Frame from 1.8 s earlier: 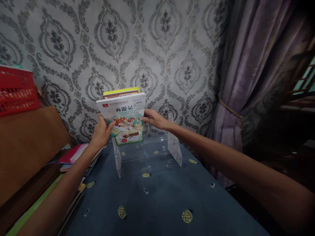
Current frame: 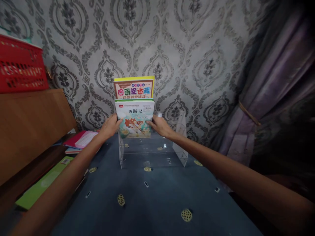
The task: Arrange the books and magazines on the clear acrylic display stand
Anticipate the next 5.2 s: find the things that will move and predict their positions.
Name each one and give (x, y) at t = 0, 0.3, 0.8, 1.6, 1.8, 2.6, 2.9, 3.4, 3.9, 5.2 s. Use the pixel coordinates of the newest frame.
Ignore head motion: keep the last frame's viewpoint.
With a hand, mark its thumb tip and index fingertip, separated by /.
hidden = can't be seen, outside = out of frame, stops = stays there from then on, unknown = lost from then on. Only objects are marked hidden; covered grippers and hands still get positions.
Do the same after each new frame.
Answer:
green-backed paperback with a boy on the cover: (48, 180) (48, 180) (48, 180) (48, 180) (48, 180) (56, 182) (61, 195) (94, 208) (111, 219) (110, 225)
left hand: (121, 120)/(120, 119) (120, 120)/(121, 118) (120, 121)/(121, 120) (120, 123)/(120, 119) (120, 125)/(119, 121) (77, 184)/(66, 172) (69, 200)/(73, 182) (101, 220)/(108, 197) outside/(123, 222) (92, 227)/(91, 210)

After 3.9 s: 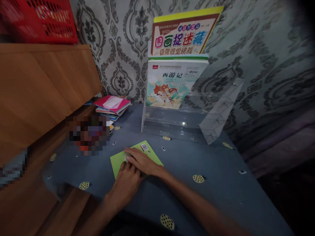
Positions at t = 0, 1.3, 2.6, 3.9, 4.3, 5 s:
green-backed paperback with a boy on the cover: (135, 161) (134, 165) (146, 183) (147, 180) (143, 186) (144, 190)
left hand: (140, 175)/(142, 167) (120, 163)/(118, 153) (140, 187)/(139, 178) (147, 217)/(149, 183) (117, 205)/(142, 198) (125, 189)/(133, 182)
right hand: (127, 157)/(123, 151) (147, 154)/(145, 145) (134, 164)/(127, 158) (163, 221)/(158, 197) (161, 229)/(151, 214) (155, 186)/(149, 175)

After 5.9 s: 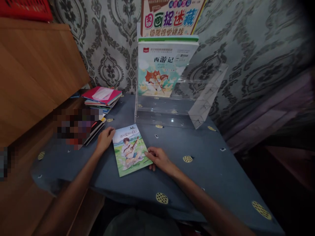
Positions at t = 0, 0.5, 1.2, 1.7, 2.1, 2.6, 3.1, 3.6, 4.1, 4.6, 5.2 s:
green-backed paperback with a boy on the cover: (131, 149) (129, 151) (131, 152) (130, 151) (132, 149) (131, 149) (130, 150) (133, 147) (139, 145) (136, 149) (138, 149)
left hand: (115, 130)/(115, 131) (116, 149)/(117, 141) (118, 149)/(118, 142) (138, 145)/(141, 139) (142, 167)/(153, 163) (127, 172)/(139, 168) (118, 147)/(115, 139) (122, 138)/(124, 138) (134, 143)/(131, 135) (142, 140)/(138, 147) (137, 144)/(135, 145)
right hand: (141, 153)/(146, 157) (124, 146)/(119, 142) (135, 132)/(130, 127) (137, 127)/(131, 125) (136, 128)/(131, 126) (138, 136)/(133, 132) (142, 150)/(137, 141) (141, 148)/(143, 134) (147, 142)/(139, 137) (142, 153)/(138, 135) (146, 145)/(139, 138)

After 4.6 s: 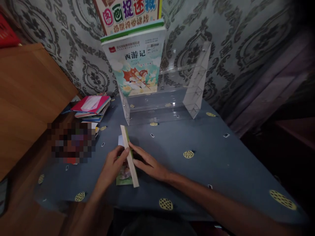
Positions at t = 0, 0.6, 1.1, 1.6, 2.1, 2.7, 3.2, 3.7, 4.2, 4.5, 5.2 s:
green-backed paperback with a boy on the cover: (127, 157) (131, 156) (126, 148) (128, 144) (135, 65) (137, 64) (132, 64) (136, 67) (136, 74) (136, 73) (138, 75)
left hand: (131, 147)/(130, 154) (128, 151)/(129, 152) (104, 144)/(109, 137) unknown
right hand: (133, 161)/(127, 141) (136, 151)/(131, 143) (138, 150)/(130, 141) (142, 148)/(132, 143) (149, 72)/(144, 70) (151, 60)/(145, 57) (149, 59)/(142, 54) (152, 67)/(149, 67) (156, 67)/(158, 65) (154, 71)/(155, 69) (154, 75)/(153, 75)

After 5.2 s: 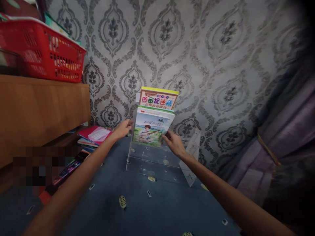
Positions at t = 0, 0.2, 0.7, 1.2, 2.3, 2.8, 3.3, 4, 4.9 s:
left hand: (130, 127)/(134, 124) (129, 133)/(132, 128) (133, 136)/(135, 126) (133, 135)/(136, 126) (127, 130)/(130, 120) (131, 121)/(135, 118) (134, 114)/(142, 117) stops
right hand: (162, 135)/(161, 134) (161, 137)/(161, 137) (160, 137)/(161, 138) (160, 136)/(160, 137) (161, 133)/(163, 126) (177, 123)/(173, 126) (180, 110)/(169, 111) (177, 110)/(168, 110) (180, 113)/(169, 116)

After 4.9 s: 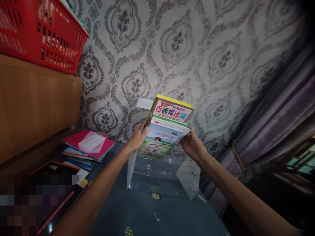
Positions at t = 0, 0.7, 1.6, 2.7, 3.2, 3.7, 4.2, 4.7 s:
left hand: (147, 125)/(150, 126) (141, 119)/(147, 125) (143, 121)/(151, 128) (145, 123)/(152, 127) (141, 121)/(150, 127) (141, 122)/(148, 127) (130, 125)/(137, 129) (132, 147)/(134, 146)
right hand: (190, 127)/(179, 128) (183, 127)/(178, 128) (180, 128)/(178, 127) (181, 130)/(178, 130) (181, 130)/(178, 130) (182, 129)/(179, 129) (190, 134)/(183, 136) (178, 165)/(173, 167)

